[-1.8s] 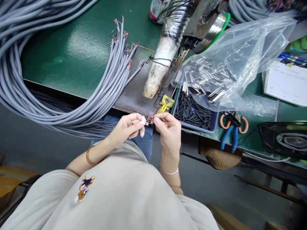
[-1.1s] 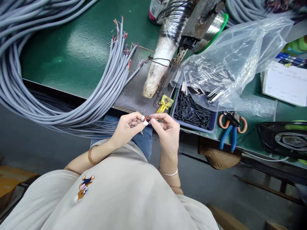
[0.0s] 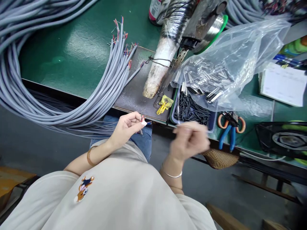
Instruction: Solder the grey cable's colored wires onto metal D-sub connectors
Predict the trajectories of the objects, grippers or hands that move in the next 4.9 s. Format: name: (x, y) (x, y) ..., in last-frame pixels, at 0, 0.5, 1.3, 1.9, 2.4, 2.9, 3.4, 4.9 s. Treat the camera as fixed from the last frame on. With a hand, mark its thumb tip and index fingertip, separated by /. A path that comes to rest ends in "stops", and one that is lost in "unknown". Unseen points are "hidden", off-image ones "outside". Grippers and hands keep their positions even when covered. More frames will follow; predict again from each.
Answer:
grey cable with colored wire ends: (142, 121) (151, 137) (132, 113) (137, 112) (136, 110) (143, 117) (144, 122) (140, 112)
metal D-sub connector: hidden hidden (185, 89) (201, 114) (152, 116) (152, 123) (154, 119) (160, 115)
left hand: (150, 124)/(142, 126) (160, 144)/(150, 143) (142, 118)/(134, 117) (146, 115)/(139, 115) (146, 112)/(138, 113) (154, 121)/(146, 120) (150, 126)/(145, 125) (151, 115)/(142, 116)
right hand: (182, 126)/(171, 128) (188, 121)/(191, 126) (187, 93)/(185, 93) (200, 110)/(209, 115) (158, 120)/(162, 125) (157, 119)/(160, 122) (164, 120)/(164, 120) (162, 120)/(163, 123)

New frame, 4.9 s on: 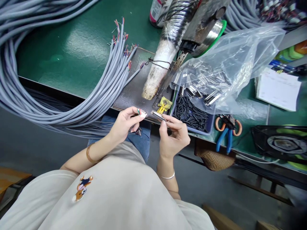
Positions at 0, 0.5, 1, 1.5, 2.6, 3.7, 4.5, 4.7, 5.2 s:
grey cable with colored wire ends: (139, 113) (143, 112) (143, 112) (142, 116) (143, 109) stops
metal D-sub connector: (159, 116) (159, 113) (159, 113) (163, 114) (156, 110) stops
left hand: (149, 117)/(140, 117) (151, 115)/(144, 114) (151, 116)/(143, 116) (150, 119)/(147, 119) (156, 112)/(147, 115) (156, 111)/(145, 113) (156, 112)/(146, 114) (157, 112)/(146, 114) (152, 114)/(146, 114)
right hand: (161, 122)/(162, 124) (161, 120)/(162, 122) (157, 121)/(156, 121) (160, 123)/(160, 125) (158, 116)/(159, 120) stops

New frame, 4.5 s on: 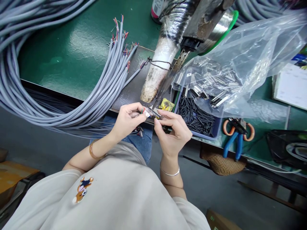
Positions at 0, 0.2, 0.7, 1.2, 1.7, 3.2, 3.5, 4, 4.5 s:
grey cable with colored wire ends: (141, 112) (142, 112) (141, 113) (142, 112) (142, 112) (141, 121) (141, 119) (137, 120) (139, 118)
metal D-sub connector: (155, 113) (155, 113) (154, 113) (155, 110) (154, 111) (149, 117) stops
left hand: (155, 115)/(145, 117) (155, 116)/(145, 117) (151, 117)/(145, 118) (150, 114)/(145, 116) (151, 115)/(144, 117) (151, 127)/(143, 123) (148, 124)/(144, 125) (144, 124)/(141, 125) (145, 122)/(143, 122)
right hand: (155, 119)/(156, 122) (156, 120)/(156, 124) (155, 119)/(157, 124) (154, 116)/(155, 119) (154, 116)/(155, 120) (153, 124)/(153, 125) (155, 125)/(156, 127) stops

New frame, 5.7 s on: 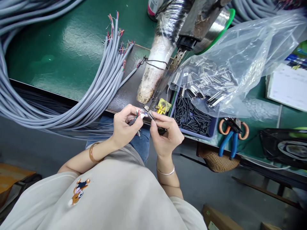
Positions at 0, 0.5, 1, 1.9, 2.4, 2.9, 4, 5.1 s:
grey cable with colored wire ends: (137, 115) (138, 114) (138, 115) (139, 114) (139, 116) (138, 116) (137, 124) (138, 116)
metal D-sub connector: (149, 113) (151, 111) (149, 112) (151, 111) (150, 112) (151, 112) (149, 128) (150, 119)
thin solder wire strand: hidden hidden hidden hidden hidden hidden (175, 115) (172, 106)
left hand: (143, 115)/(141, 119) (144, 113)/(143, 117) (144, 115)/(140, 120) (144, 115)/(143, 118) (143, 116)/(143, 120) (143, 116)/(144, 119) (145, 128)/(141, 129) (150, 120)/(143, 119)
right hand: (152, 121)/(153, 125) (151, 120)/(152, 123) (150, 122)/(152, 126) (150, 118)/(151, 121) (149, 117)/(152, 123) (149, 118)/(152, 124) (155, 131)/(153, 129) (157, 126)/(160, 127)

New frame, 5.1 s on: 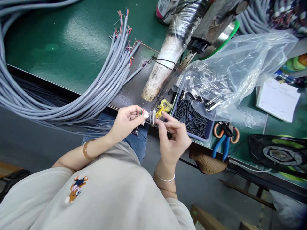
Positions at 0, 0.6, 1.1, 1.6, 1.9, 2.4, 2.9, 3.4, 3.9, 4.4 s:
grey cable with colored wire ends: (142, 113) (143, 110) (143, 109) (143, 111) (143, 117) (142, 126) (142, 126) (141, 121) (142, 126) (141, 118)
metal D-sub connector: (153, 117) (154, 110) (154, 111) (153, 113) (155, 120) (156, 124) (148, 121) (146, 123) (151, 119) (149, 115)
thin solder wire strand: (176, 106) (172, 97) (173, 98) hidden hidden hidden hidden hidden hidden hidden
left hand: (154, 118)/(146, 117) (153, 113)/(149, 113) (153, 112)/(150, 112) (150, 115)/(147, 115) (152, 122)/(148, 120) (148, 131)/(150, 130) (148, 131)/(150, 128) (151, 127)/(142, 123) (149, 130)/(149, 129) (150, 123)/(142, 120)
right hand: (160, 124)/(163, 126) (154, 116)/(155, 119) (154, 115)/(155, 119) (154, 119)/(155, 122) (156, 124)/(159, 126) (167, 125)/(169, 128) (150, 128)/(148, 125) (168, 126)/(164, 126) (152, 126)/(151, 130) (167, 128)/(170, 128)

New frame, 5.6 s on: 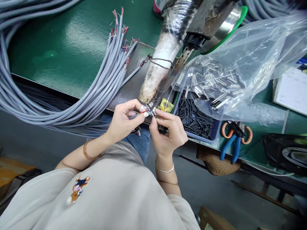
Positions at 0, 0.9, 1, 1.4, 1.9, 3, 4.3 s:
grey cable with colored wire ends: (141, 112) (141, 112) (141, 112) (140, 114) (141, 124) (141, 126) (143, 127)
metal D-sub connector: (152, 111) (151, 111) (151, 110) (149, 110) (151, 121) (152, 123) (153, 126)
thin solder wire strand: (168, 100) (168, 99) (168, 99) (167, 101) (170, 106) (165, 117) (174, 119)
left hand: (149, 115)/(143, 115) (147, 113)/(144, 115) (147, 113)/(145, 114) (146, 114)/(142, 116) (146, 131)/(147, 126) (146, 127)/(145, 124) (153, 133)/(144, 129)
right hand: (153, 118)/(153, 122) (150, 117)/(150, 121) (150, 116)/(150, 120) (148, 119)/(147, 122) (163, 124)/(163, 125) (142, 134)/(138, 132) (154, 132)/(151, 128)

